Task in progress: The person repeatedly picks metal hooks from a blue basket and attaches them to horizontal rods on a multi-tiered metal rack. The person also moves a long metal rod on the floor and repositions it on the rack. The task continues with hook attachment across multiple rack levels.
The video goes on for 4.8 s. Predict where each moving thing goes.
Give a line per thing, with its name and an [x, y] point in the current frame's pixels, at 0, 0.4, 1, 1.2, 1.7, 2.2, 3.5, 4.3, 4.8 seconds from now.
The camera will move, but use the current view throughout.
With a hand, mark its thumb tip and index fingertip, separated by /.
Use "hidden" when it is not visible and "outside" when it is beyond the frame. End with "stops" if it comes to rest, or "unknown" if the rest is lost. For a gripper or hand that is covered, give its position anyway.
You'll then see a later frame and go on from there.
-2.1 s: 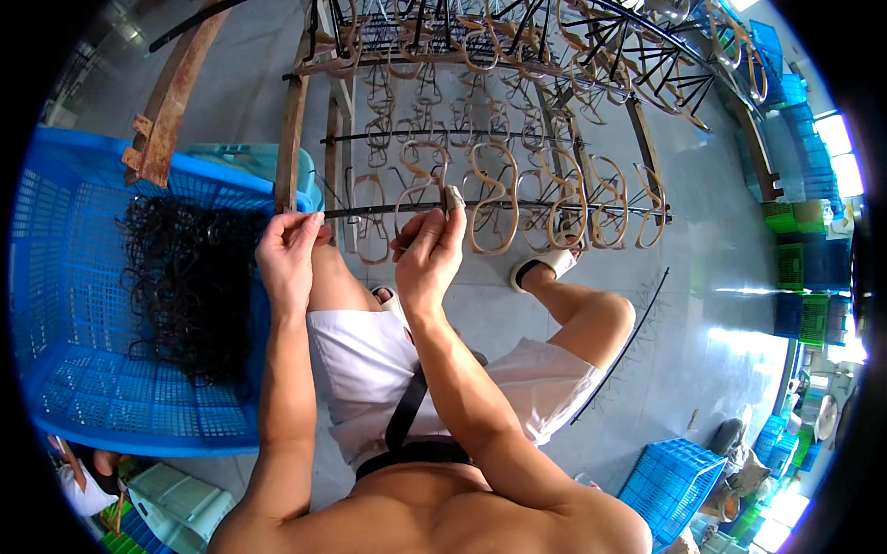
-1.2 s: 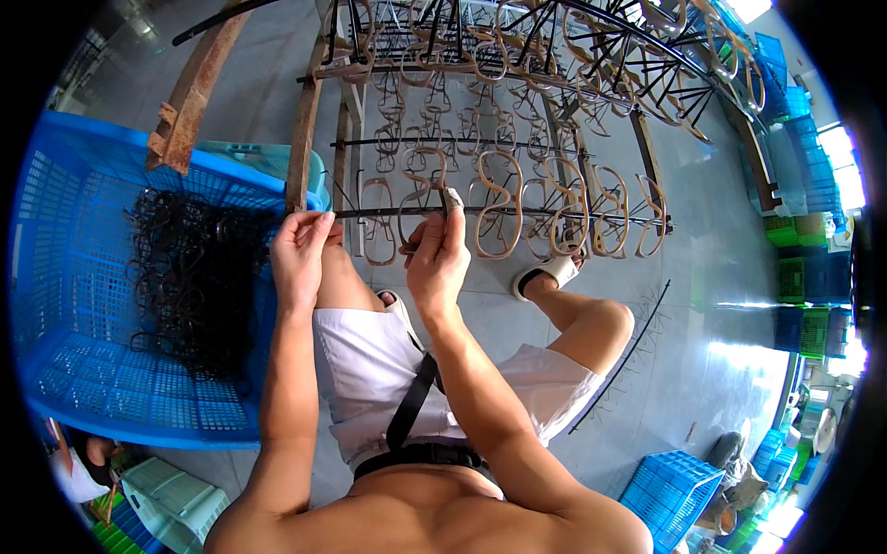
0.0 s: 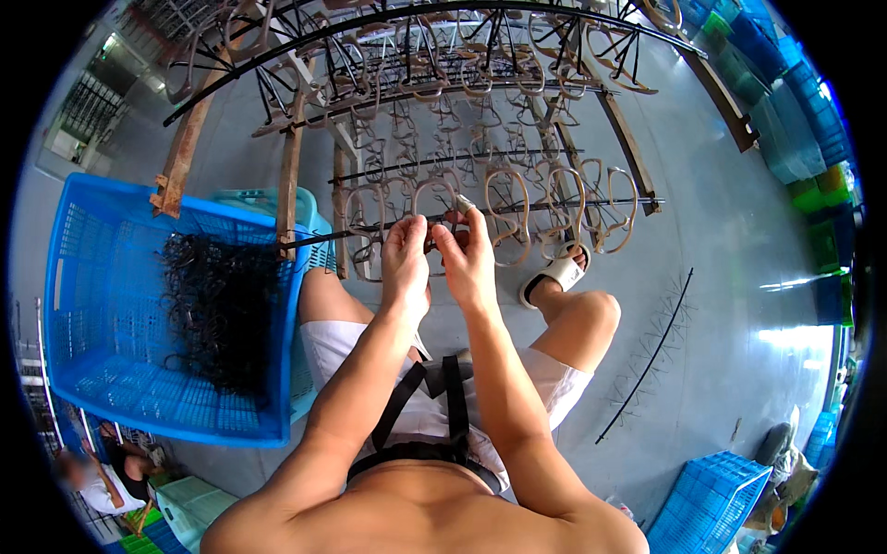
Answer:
black rod with wire prongs: [474, 215] [438, 216] [405, 222] stops
brown eyeglass frame: hidden hidden [277, 297] [287, 298] [371, 221] [339, 240] [329, 228] [322, 229] [321, 228]
brown eyeglass frame: hidden hidden hidden hidden hidden [258, 306] [308, 258] [305, 258] [297, 256]
left hand: [417, 220]/[421, 222] [442, 223]/[442, 218] [266, 290]/[274, 299] [285, 304]/[290, 305] [278, 318]/[270, 322] [245, 306]/[251, 308] [301, 251]/[307, 243] [298, 251]/[308, 243] [293, 253]/[305, 243]
right hand: [435, 229]/[454, 211] [451, 218]/[455, 211] [317, 307]/[320, 296] [304, 306]/[307, 289] [367, 244]/[375, 229] [361, 261]/[364, 245] [347, 254]/[349, 239] [337, 249]/[337, 242] [323, 251]/[329, 236]

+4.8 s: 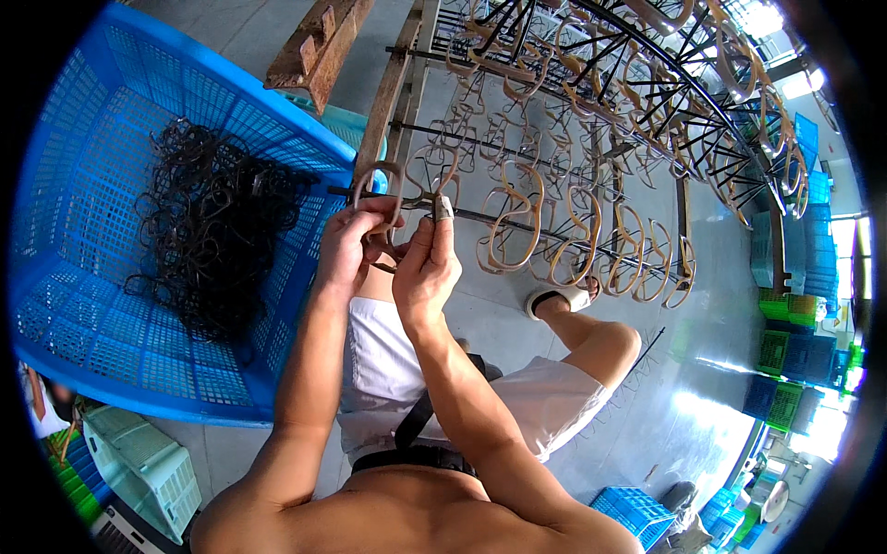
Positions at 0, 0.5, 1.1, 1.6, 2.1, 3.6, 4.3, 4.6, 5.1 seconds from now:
black rod with wire prongs: [520, 227] [520, 227] [527, 224] [532, 220] [532, 220] [502, 259] [504, 249] stops
brown eyeglass frame: [437, 198] [443, 196] [433, 204] [413, 253] [413, 253] [406, 238] hidden hidden hidden
brown eyeglass frame: [378, 215] [396, 218] [353, 234] [377, 303] [248, 246] [315, 187] hidden hidden hidden
left hand: [376, 210]/[395, 203] [395, 202]/[396, 206] [337, 222]/[354, 228] [370, 316]/[374, 304] [256, 257]/[255, 251] [341, 202]/[325, 195] [331, 188]/[310, 189] [283, 162]/[271, 165] [274, 133]/[259, 141]
right hand: [423, 223]/[431, 206] [428, 221]/[441, 197] [430, 223]/[428, 227] [419, 329]/[416, 310] [625, 314]/[632, 297] [607, 296]/[616, 299] [592, 281]/[597, 274] [597, 283]/[599, 276] [568, 427]/[550, 438]

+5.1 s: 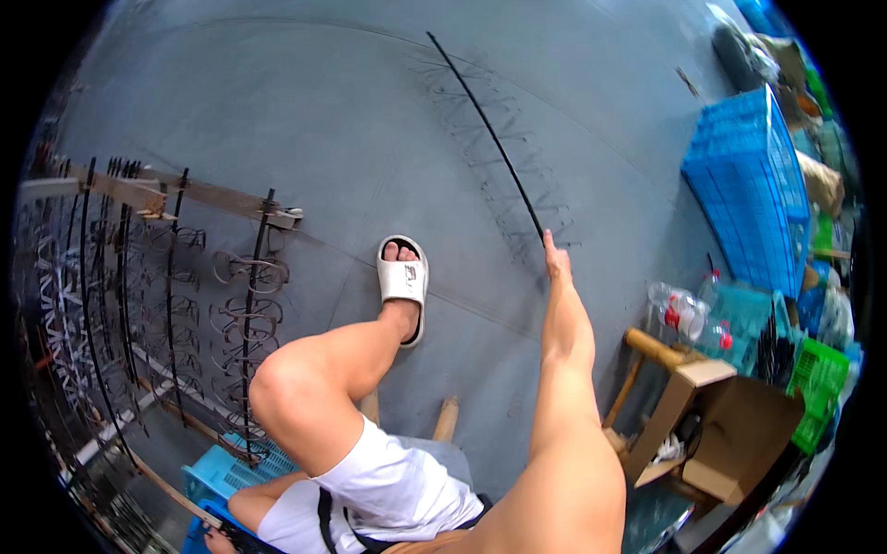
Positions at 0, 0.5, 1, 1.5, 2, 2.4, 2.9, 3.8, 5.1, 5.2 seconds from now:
black rod with wire prongs: [496, 138] [514, 157] [210, 528] [194, 481] [185, 427] [180, 436] [180, 436] [203, 358] [203, 362] [203, 365]
brown eyeglass frame: hidden hidden hidden [234, 541] [229, 540] outside outside [143, 270] [135, 312] [135, 313]
left hand: [209, 522]/[215, 529] [214, 528]/[217, 526] [182, 500]/[156, 507] [220, 513]/[211, 514] [224, 516]/[217, 516] outside/[232, 552] outside [214, 530]/[210, 522] [220, 521]/[215, 512] [219, 521]/[215, 512]
right hand: [545, 232]/[557, 251] [607, 284]/[615, 301] [711, 440]/[769, 398] [166, 355]/[153, 321] [180, 279]/[174, 241] [199, 330]/[195, 303] outside/[260, 531] [158, 230]/[160, 227] [150, 285]/[149, 282] [151, 287]/[151, 285]

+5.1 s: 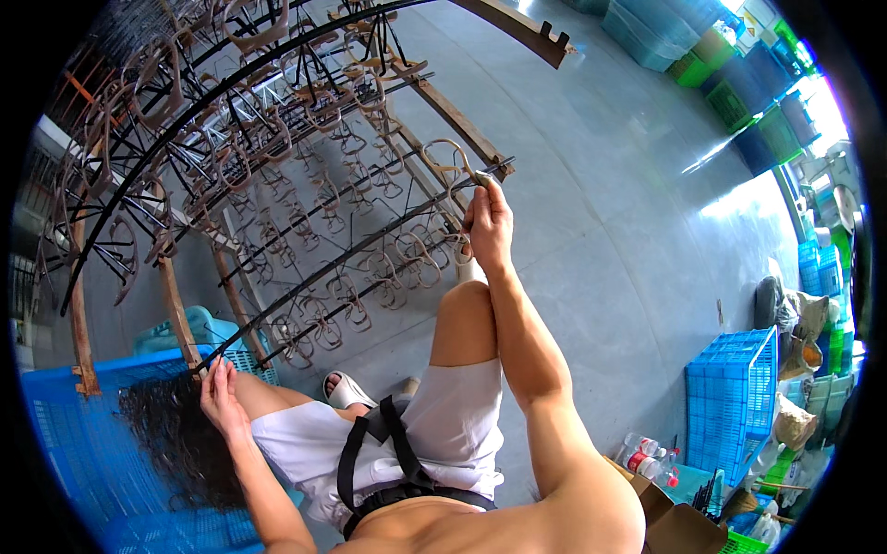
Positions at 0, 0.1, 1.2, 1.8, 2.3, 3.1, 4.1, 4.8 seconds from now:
brown eyeglass frame: hidden hidden hidden hidden [187, 425] [439, 202] [413, 204] [393, 211]
brown eyeglass frame: hidden hidden hidden hidden hidden [254, 413] [250, 403] [255, 392]
left hand: [217, 370]/[216, 359] [217, 369]/[217, 359] [214, 413]/[208, 413] [214, 370]/[195, 385] [193, 424]/[202, 419] [240, 408]/[252, 403] [239, 402]/[252, 411] [244, 400]/[254, 397]
right hand: [480, 188]/[472, 184] [478, 189]/[469, 186] [473, 251]/[485, 233] [341, 409]/[343, 400] [214, 433]/[207, 416] [472, 215]/[471, 203] [442, 209]/[432, 205] [422, 218]/[417, 204]

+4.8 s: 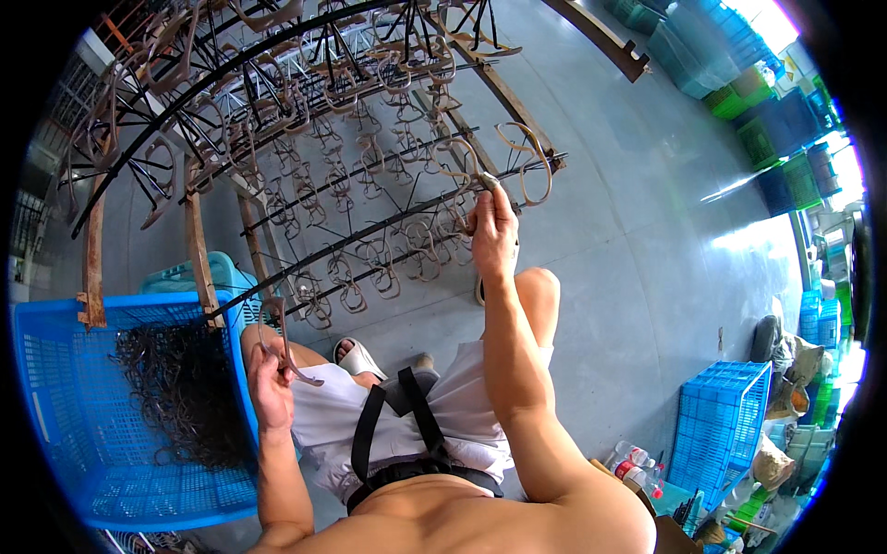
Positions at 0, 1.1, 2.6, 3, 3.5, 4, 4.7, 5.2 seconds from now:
brown eyeglass frame: [281, 346] [342, 297] [414, 202] [411, 205] stops
brown eyeglass frame: hidden hidden hidden hidden hidden [267, 395] [399, 229] [353, 229]
left hand: [269, 354]/[279, 352] [353, 314]/[345, 297] [215, 359]/[203, 352] [214, 361]/[206, 363] [206, 362]/[195, 360] [264, 384]/[259, 376] [216, 396]/[196, 388] [194, 404]/[190, 403]
right hand: [484, 193]/[479, 179] [402, 306]/[382, 299] [449, 212]/[436, 207] [437, 217]/[429, 203] [428, 219]/[424, 206] [332, 317]/[338, 270] [425, 243]/[422, 229] [384, 234]/[374, 223]

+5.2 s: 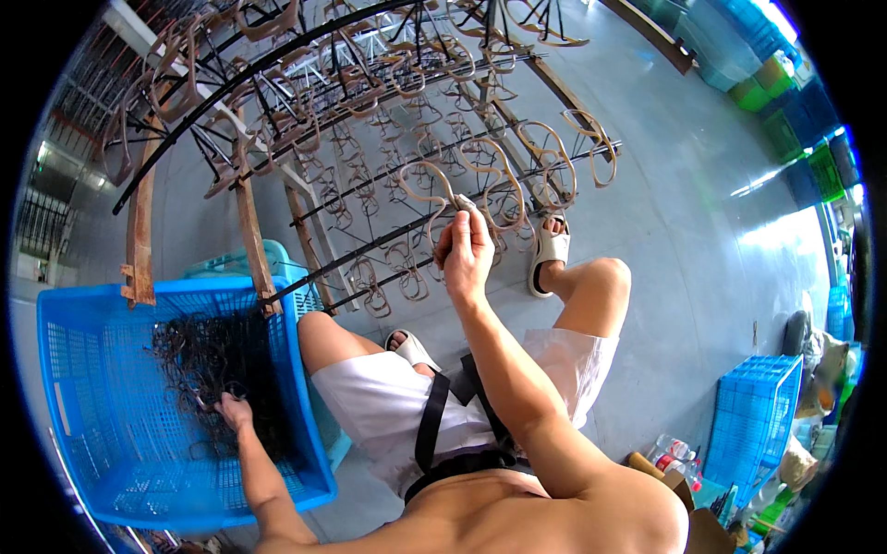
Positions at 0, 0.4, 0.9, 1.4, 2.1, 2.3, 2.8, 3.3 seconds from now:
brown eyeglass frame: [226, 397] [251, 368] [255, 361] [242, 385] [382, 243] [394, 232] [382, 235] [366, 243]
brown eyeglass frame: hidden hidden hidden hidden [255, 387] [249, 383] [268, 372] [262, 365]
left hand: [235, 398]/[231, 396] [244, 378]/[240, 373] [239, 375]/[247, 369] [222, 389]/[219, 377] [265, 396]/[246, 377] [257, 397]/[243, 381] [246, 394]/[250, 383] [247, 388]/[254, 379]
right hand: [463, 214]/[451, 204] [442, 224]/[436, 208] [444, 220]/[445, 204] [416, 264]/[437, 240] [401, 270]/[399, 260] [410, 248]/[412, 234] [400, 249]/[399, 239] [383, 256]/[381, 239]

